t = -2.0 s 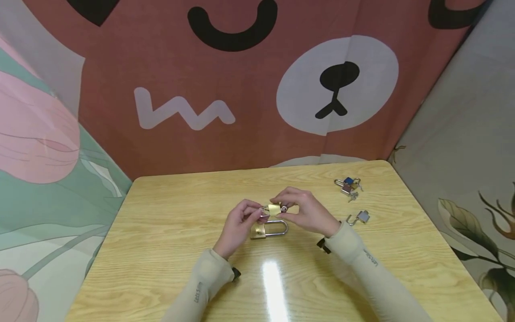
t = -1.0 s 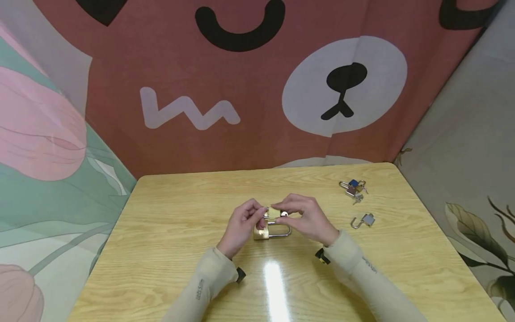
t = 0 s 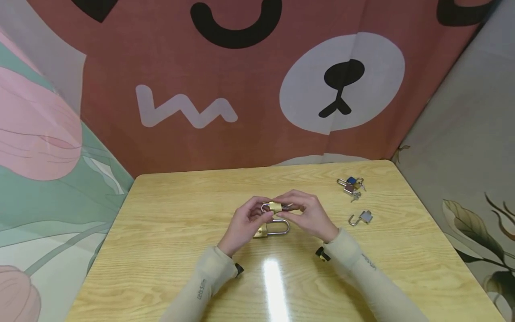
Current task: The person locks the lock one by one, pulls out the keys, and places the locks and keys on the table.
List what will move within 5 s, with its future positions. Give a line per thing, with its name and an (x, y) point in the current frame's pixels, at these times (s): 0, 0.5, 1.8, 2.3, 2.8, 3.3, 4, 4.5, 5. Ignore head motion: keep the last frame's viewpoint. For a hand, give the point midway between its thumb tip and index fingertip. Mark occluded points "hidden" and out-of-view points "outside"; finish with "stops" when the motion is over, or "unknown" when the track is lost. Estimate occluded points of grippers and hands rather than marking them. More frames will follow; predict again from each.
small brass padlock: (274, 207) (269, 207) (272, 208) (262, 206) stops
small silver key: (285, 207) (280, 206) (283, 207) (290, 203) (290, 197) (288, 192) (277, 190) (274, 196) (272, 199)
left hand: (274, 208) (272, 208) (274, 209) (265, 206) stops
right hand: (277, 209) (279, 204) (281, 207) (292, 201) (294, 197) (290, 192) (278, 192) stops

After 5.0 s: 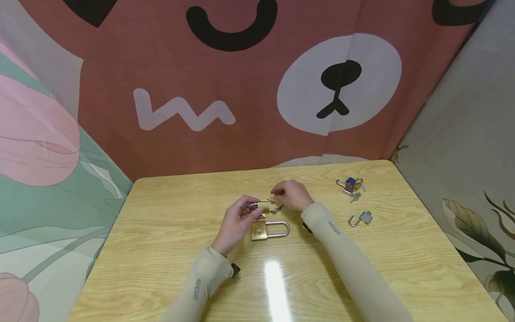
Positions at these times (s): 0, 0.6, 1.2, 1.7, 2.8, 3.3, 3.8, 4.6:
small brass padlock: (262, 207) (258, 199) (257, 193) (257, 199) stops
left hand: (264, 208) (260, 199) (251, 196) (253, 203) (256, 207) (256, 208) (267, 228) (268, 237)
right hand: (274, 195) (261, 202) (260, 195) (259, 200) (259, 203) (263, 197) (316, 199) (366, 224)

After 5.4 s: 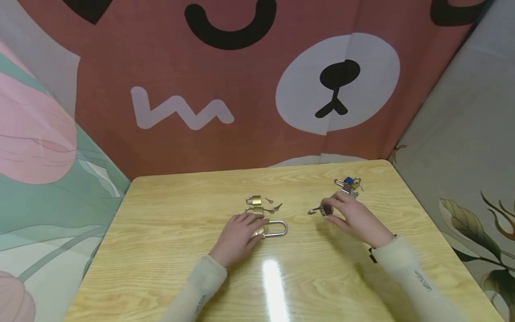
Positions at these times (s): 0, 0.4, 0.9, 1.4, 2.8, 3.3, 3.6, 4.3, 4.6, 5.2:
small silver padlock: (324, 210) (289, 216) (285, 221) (282, 222) (275, 221) (278, 220) (277, 221) stops
left hand: (268, 229) (280, 234) (276, 226) (271, 223) (275, 223) (285, 220) (286, 220) (280, 218) stops
right hand: (325, 214) (290, 219) (286, 224) (281, 226) (276, 221) (274, 206) (274, 205) (289, 224) (288, 223) (284, 222)

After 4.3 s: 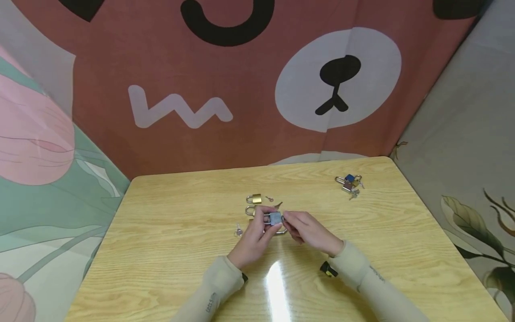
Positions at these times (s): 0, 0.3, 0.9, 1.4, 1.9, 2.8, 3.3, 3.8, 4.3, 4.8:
small silver padlock: (274, 218) (275, 220) (273, 219) (273, 219) (265, 216) (264, 215) (265, 215) (267, 216) (272, 216) (276, 213)
small metal key: (284, 218) (285, 220) (283, 218) (284, 218) (294, 207) (300, 208) (302, 206) hidden hidden hidden
left hand: (281, 218) (282, 220) (280, 219) (279, 219) (272, 215) (270, 214) (272, 215) (274, 215) (276, 215) (278, 212)
right hand: (289, 223) (288, 222) (284, 221) (287, 221) (298, 208) (303, 213) (303, 214) (291, 209) (274, 218) (279, 214)

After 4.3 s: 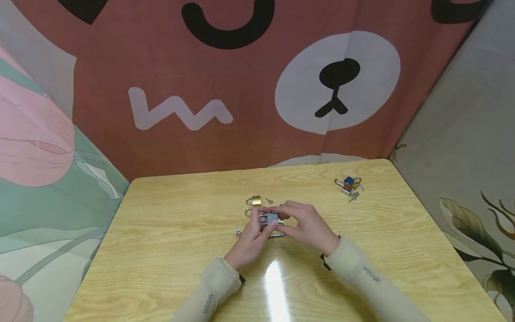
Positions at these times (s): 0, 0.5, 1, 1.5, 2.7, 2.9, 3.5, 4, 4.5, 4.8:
small silver padlock: (271, 218) (275, 215) (292, 209) (295, 211) stops
left hand: (275, 217) (277, 214) (286, 223) (291, 228) (291, 228) (291, 228) (297, 227) stops
right hand: (274, 220) (278, 216) (295, 210) (299, 213) (298, 214) (303, 206) (350, 189) (353, 194) (350, 194) (348, 194)

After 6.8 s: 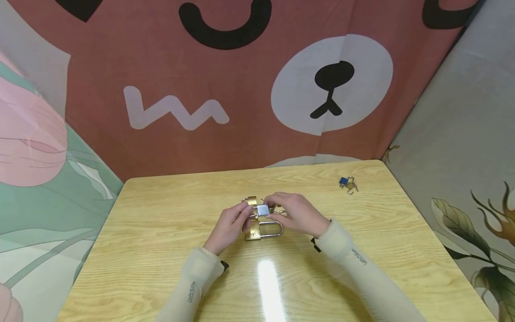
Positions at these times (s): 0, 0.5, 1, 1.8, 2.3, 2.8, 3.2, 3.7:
silver padlock with keys: (262, 210) (263, 210) (264, 212) (267, 213) (270, 213) (272, 214) stops
left hand: (254, 214) (253, 214) (255, 215) (261, 216) (261, 217) stops
right hand: (268, 212) (267, 213) (269, 214) (272, 216) (274, 215) (276, 216) (276, 216) (277, 221)

